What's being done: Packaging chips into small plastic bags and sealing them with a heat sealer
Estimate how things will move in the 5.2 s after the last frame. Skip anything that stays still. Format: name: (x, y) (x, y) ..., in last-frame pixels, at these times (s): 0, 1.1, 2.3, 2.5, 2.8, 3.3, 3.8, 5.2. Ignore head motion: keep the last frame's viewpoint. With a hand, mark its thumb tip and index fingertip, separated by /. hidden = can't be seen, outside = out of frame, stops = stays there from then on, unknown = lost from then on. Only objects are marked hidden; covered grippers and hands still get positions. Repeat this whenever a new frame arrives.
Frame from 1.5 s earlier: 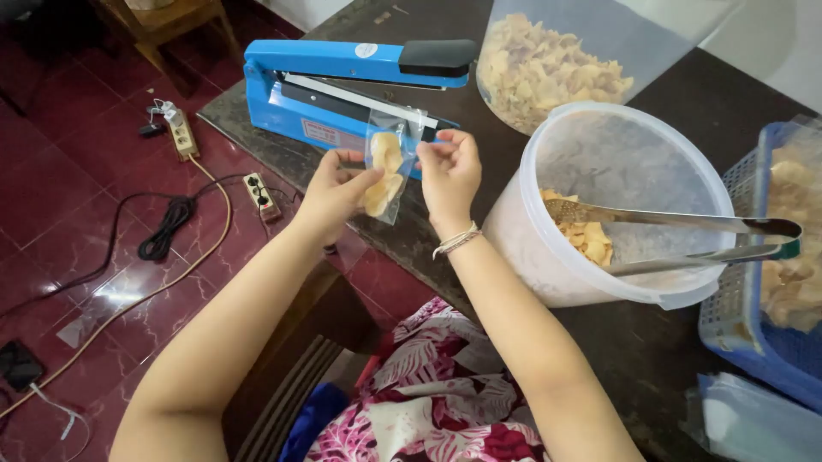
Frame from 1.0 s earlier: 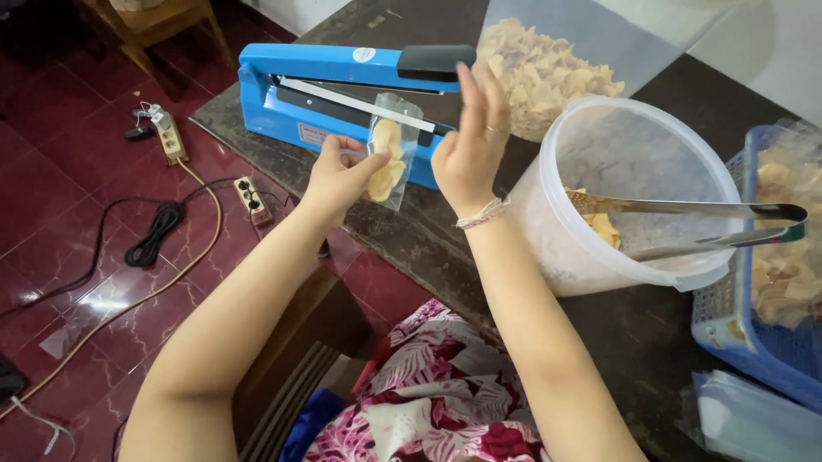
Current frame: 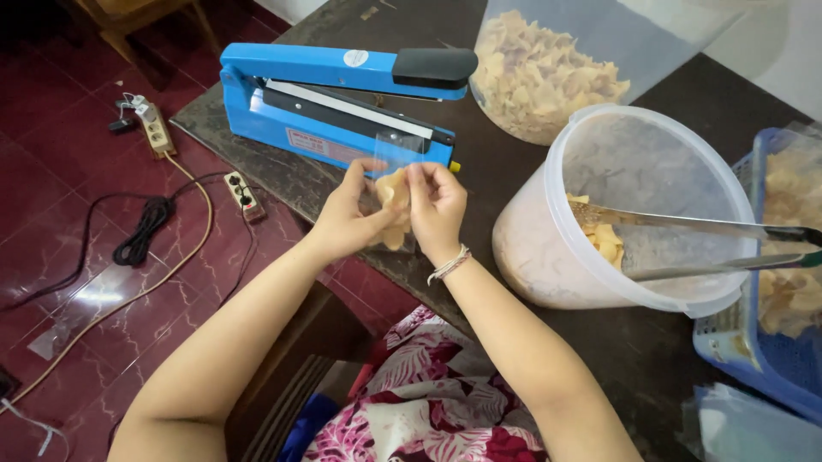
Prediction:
small clear bag of chips: (396, 195) (378, 224) (377, 224) (375, 222) (376, 220) (379, 221) (380, 217) (371, 173)
left hand: (397, 209)/(384, 170) (378, 175)/(363, 176) (380, 170)/(379, 180) (380, 168)/(381, 174) (382, 171)/(382, 173) (384, 171)/(383, 171) (378, 170)/(379, 170) (370, 168)/(355, 160)
right hand: (415, 164)/(408, 173) (400, 170)/(398, 185) (399, 173)/(397, 187) (401, 173)/(396, 188) (398, 171)/(394, 184) (392, 173)/(390, 186) (399, 170)/(397, 183) (456, 121)/(422, 57)

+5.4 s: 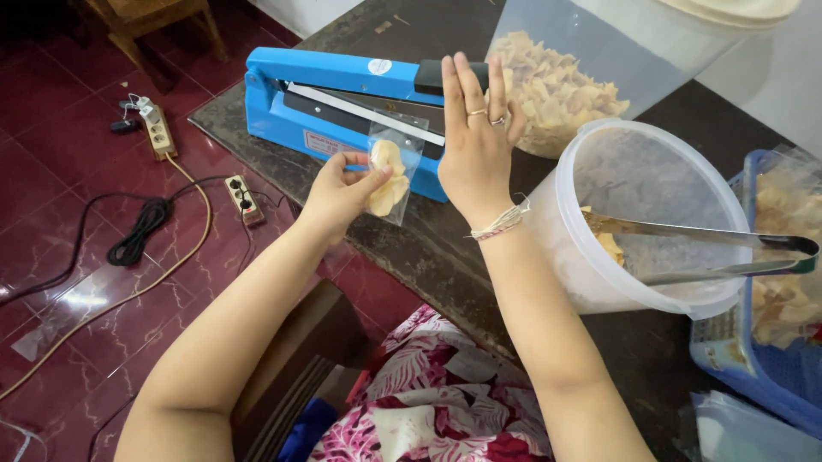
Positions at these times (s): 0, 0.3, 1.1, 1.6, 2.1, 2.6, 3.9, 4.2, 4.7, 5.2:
right hand: (473, 132)/(447, 65) (473, 154)/(445, 98) (467, 168)/(445, 115) (463, 174)/(445, 117) (450, 181)/(445, 121) (449, 181)/(444, 121) (468, 169)/(446, 108) (464, 192)/(464, 121) (457, 155)/(455, 128) (413, 103)/(435, 107)

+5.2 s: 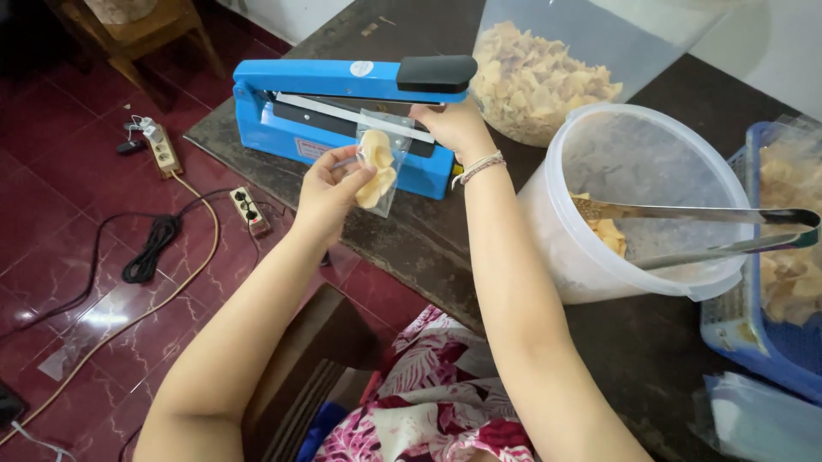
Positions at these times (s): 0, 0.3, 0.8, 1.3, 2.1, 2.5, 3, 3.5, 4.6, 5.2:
small clear bag of chips: (379, 166) (378, 166) (378, 166) (378, 163) (411, 199) (457, 250) (536, 353) (707, 397) (761, 289) (796, 296)
left hand: (373, 169)/(360, 150) (373, 169)/(360, 150) (372, 167)/(362, 150) (372, 168)/(362, 148) (415, 221)/(403, 182) (455, 298)/(471, 246) (549, 394)/(564, 367) (697, 434)/(718, 385) (695, 403)/(672, 398) (737, 420)/(745, 420)
right hand: (399, 100)/(422, 103) (400, 106)/(424, 105) (408, 107)/(415, 101) (407, 106)/(414, 98) (470, 147)/(483, 124) (484, 269)/(494, 238) (582, 369)/(587, 353) (756, 429)/(793, 407) (775, 321)/(787, 317) outside

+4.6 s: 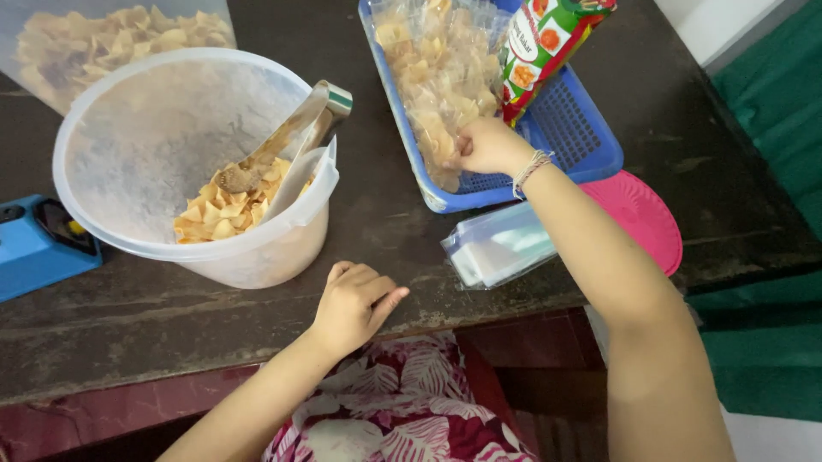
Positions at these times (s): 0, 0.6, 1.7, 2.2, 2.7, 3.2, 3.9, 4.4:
small clear bag of chips: (450, 139) (471, 129) (471, 129) (471, 129) (471, 129) (471, 129) hidden hidden
empty clear plastic bag: hidden hidden (461, 254) (413, 278) (299, 304) (238, 357) (213, 360) (210, 358)
left hand: (403, 291)/(391, 298) (436, 280)/(443, 275) (448, 260)/(440, 261) (378, 298)/(375, 296) (245, 331)/(236, 337) (240, 378)/(223, 338) (210, 347)/(199, 329) (205, 339)/(186, 339)
right hand: (449, 166)/(459, 155) (484, 194)/(502, 172) (455, 282)/(467, 255) (441, 269)/(446, 258) (355, 289)/(353, 280) (252, 353)/(243, 330) (228, 340)/(229, 317) (230, 339)/(236, 320)

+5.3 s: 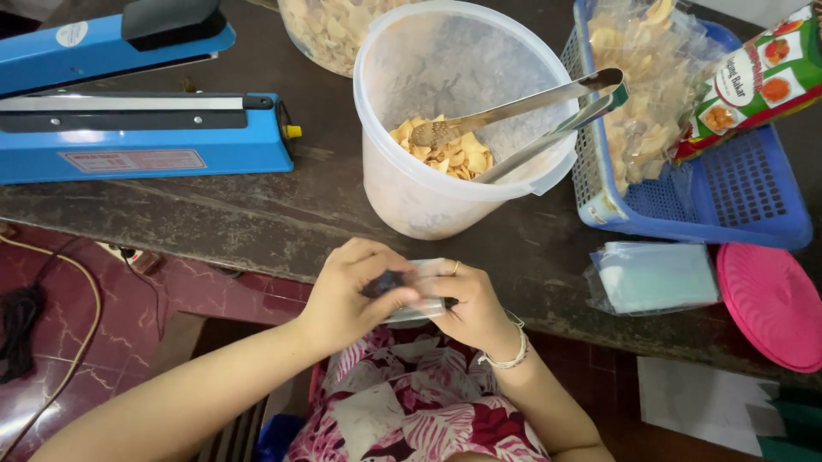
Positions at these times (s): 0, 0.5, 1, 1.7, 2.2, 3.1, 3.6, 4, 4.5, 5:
empty clear plastic bag: (414, 290) (408, 299) (397, 282) (380, 261) (377, 261) (396, 182) (436, 291) (419, 296) (423, 249) (422, 244)
metal tongs: (530, 122) (530, 122) (530, 122) (530, 122) (495, 135) (541, 168) (547, 232) (515, 208) (500, 179) (495, 180)
round translucent tub of chips: (460, 118) (460, 118) (460, 118) (460, 118) (460, 118) (485, 127) (517, 179) (489, 170) (472, 126) (472, 120)
left hand: (420, 292)/(409, 271) (414, 296)/(413, 279) (401, 274)/(398, 271) (371, 250)/(369, 243) (370, 237)/(370, 237) (405, 115)/(399, 129) (432, 247)/(411, 264) (413, 266)/(398, 259) (434, 226)/(423, 222) (433, 222)/(422, 221)
right hand: (405, 295)/(401, 294) (404, 295)/(398, 296) (403, 295)/(398, 293) (526, 153)/(539, 154) (487, 190)/(514, 126) (501, 194)/(491, 145) (540, 244)/(514, 205) (504, 210)/(497, 190) (515, 194)/(523, 134) (489, 222)/(529, 170)

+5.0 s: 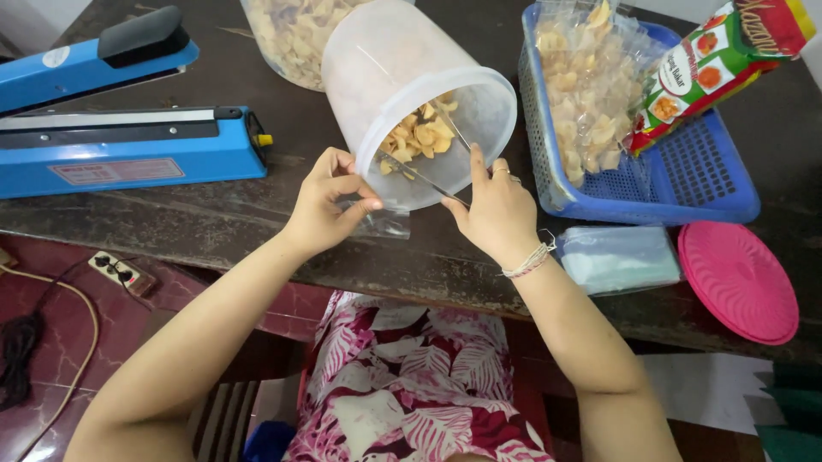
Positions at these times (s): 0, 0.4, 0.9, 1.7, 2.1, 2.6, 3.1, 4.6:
empty clear plastic bag: (378, 222) (367, 215) (357, 213) (328, 197) (306, 180) (303, 159) (312, 144) (377, 192)
metal tongs: (450, 167) (448, 123) (421, 140) (441, 139) (438, 72) (412, 23) (383, 16) (490, 101)
round translucent tub of chips: (417, 109) (410, 101) (408, 96) (403, 103) (392, 90) (377, 48) (377, 38) (412, 77)
left hand: (386, 201)/(376, 201) (369, 181)/(363, 182) (358, 175)/(355, 174) (329, 150)/(327, 161) (313, 131)/(310, 145) (304, 109)/(305, 116) (304, 96)/(309, 105) (368, 160)/(363, 162)
right hand: (444, 204)/(476, 153) (450, 155)/(471, 113) (435, 152)/(440, 107) (457, 183)/(477, 146) (459, 98)/(460, 76) (447, 28)/(423, 13) (393, 13)/(382, 11) (499, 110)/(507, 87)

